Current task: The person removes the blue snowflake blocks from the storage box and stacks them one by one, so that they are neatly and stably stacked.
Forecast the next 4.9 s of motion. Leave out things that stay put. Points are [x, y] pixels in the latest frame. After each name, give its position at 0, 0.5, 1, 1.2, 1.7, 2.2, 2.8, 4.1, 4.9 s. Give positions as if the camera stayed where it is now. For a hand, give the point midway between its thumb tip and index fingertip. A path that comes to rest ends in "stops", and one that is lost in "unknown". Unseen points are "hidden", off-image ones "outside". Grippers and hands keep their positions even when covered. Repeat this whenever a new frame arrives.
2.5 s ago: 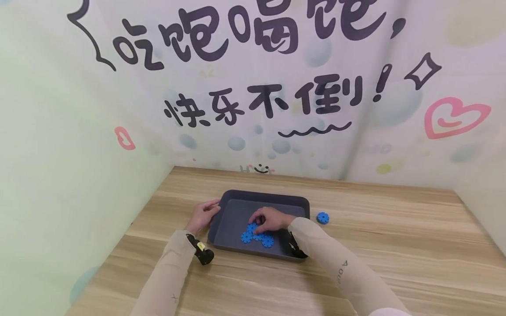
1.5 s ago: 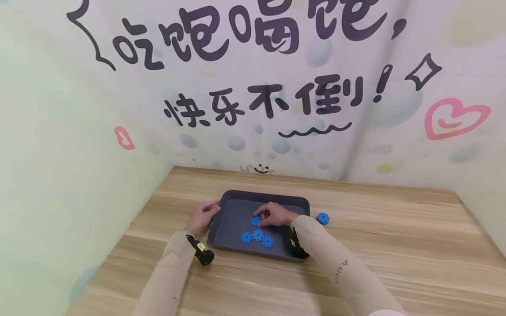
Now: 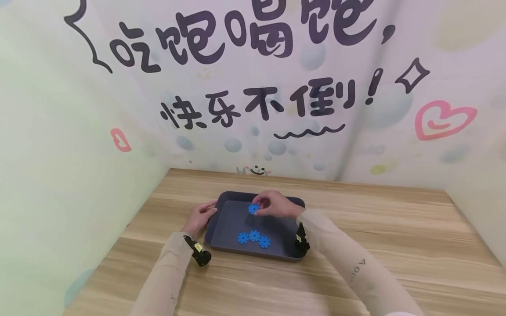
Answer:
blue snowflake block: [254, 209] [273, 212] [299, 210] [308, 210] [318, 214] stops
right hand: [252, 210] [272, 212] [299, 212] [308, 211] [317, 214] [318, 215] [318, 217] [305, 200] [264, 195]

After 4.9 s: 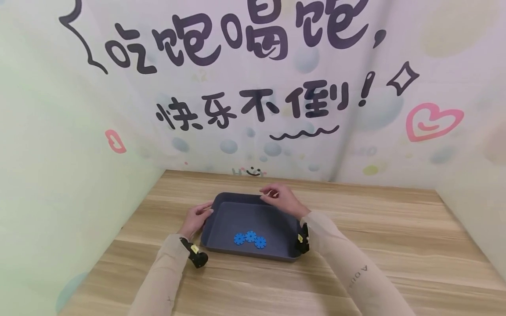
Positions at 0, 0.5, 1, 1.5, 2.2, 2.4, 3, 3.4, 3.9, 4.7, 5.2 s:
blue snowflake block: [251, 236] [251, 236] [251, 236] [251, 236] [250, 231] [250, 227] [251, 222] [251, 223] [253, 222] [254, 221] [254, 215]
right hand: [260, 195] [250, 212] [248, 225] [248, 233] [248, 232] [248, 229] [250, 223] [250, 223] [251, 223] [253, 222] [254, 216]

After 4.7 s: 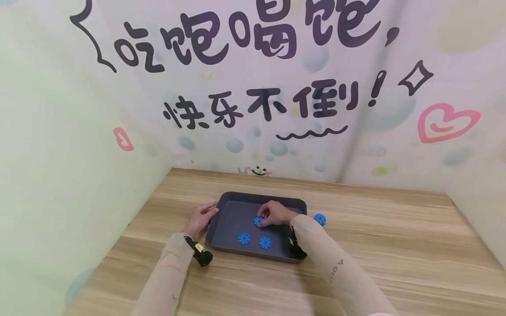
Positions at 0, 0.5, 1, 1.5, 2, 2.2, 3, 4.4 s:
blue snowflake block: [259, 221] [260, 216] [272, 212] [299, 210] [318, 213] [320, 216] [320, 217] hidden
right hand: [258, 222] [259, 216] [271, 214] [298, 211] [317, 213] [318, 216] [318, 217] [298, 216]

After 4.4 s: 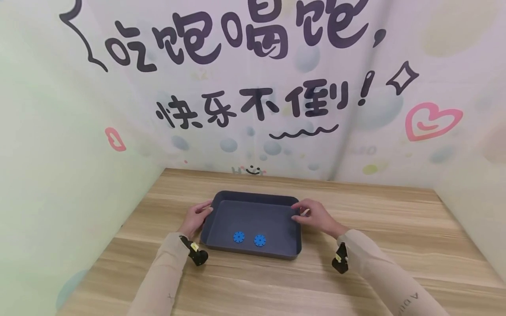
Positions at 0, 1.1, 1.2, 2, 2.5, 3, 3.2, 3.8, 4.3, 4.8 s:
blue snowflake block: hidden [259, 240] [259, 241] [263, 237] [267, 227] [267, 227] [267, 228] [266, 225] [270, 235] [269, 236]
right hand: [291, 213] [258, 238] [258, 239] [260, 237] [265, 227] [265, 228] [265, 228] [264, 225] [272, 227] [267, 237]

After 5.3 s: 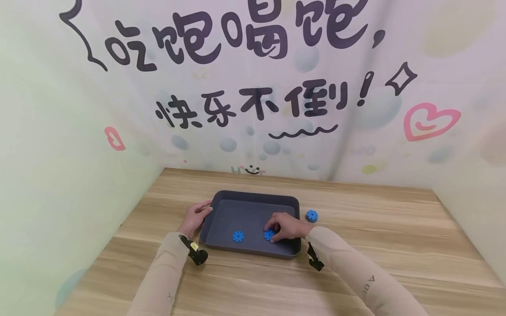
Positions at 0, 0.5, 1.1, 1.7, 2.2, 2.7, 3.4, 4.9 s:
blue snowflake block: [270, 235] [269, 232] [271, 225] [293, 216] [308, 213] [312, 212] stops
right hand: [267, 236] [267, 232] [269, 224] [291, 217] [306, 213] [310, 212] [310, 214] [250, 199]

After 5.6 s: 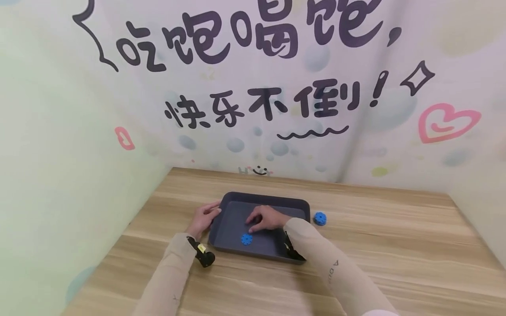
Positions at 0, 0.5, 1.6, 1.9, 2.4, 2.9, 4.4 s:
blue snowflake block: [247, 239] [247, 239] [251, 224] [251, 224] [254, 224] [259, 215] [314, 209]
right hand: [247, 227] [246, 236] [252, 224] [250, 224] [252, 224] [257, 215] [311, 209]

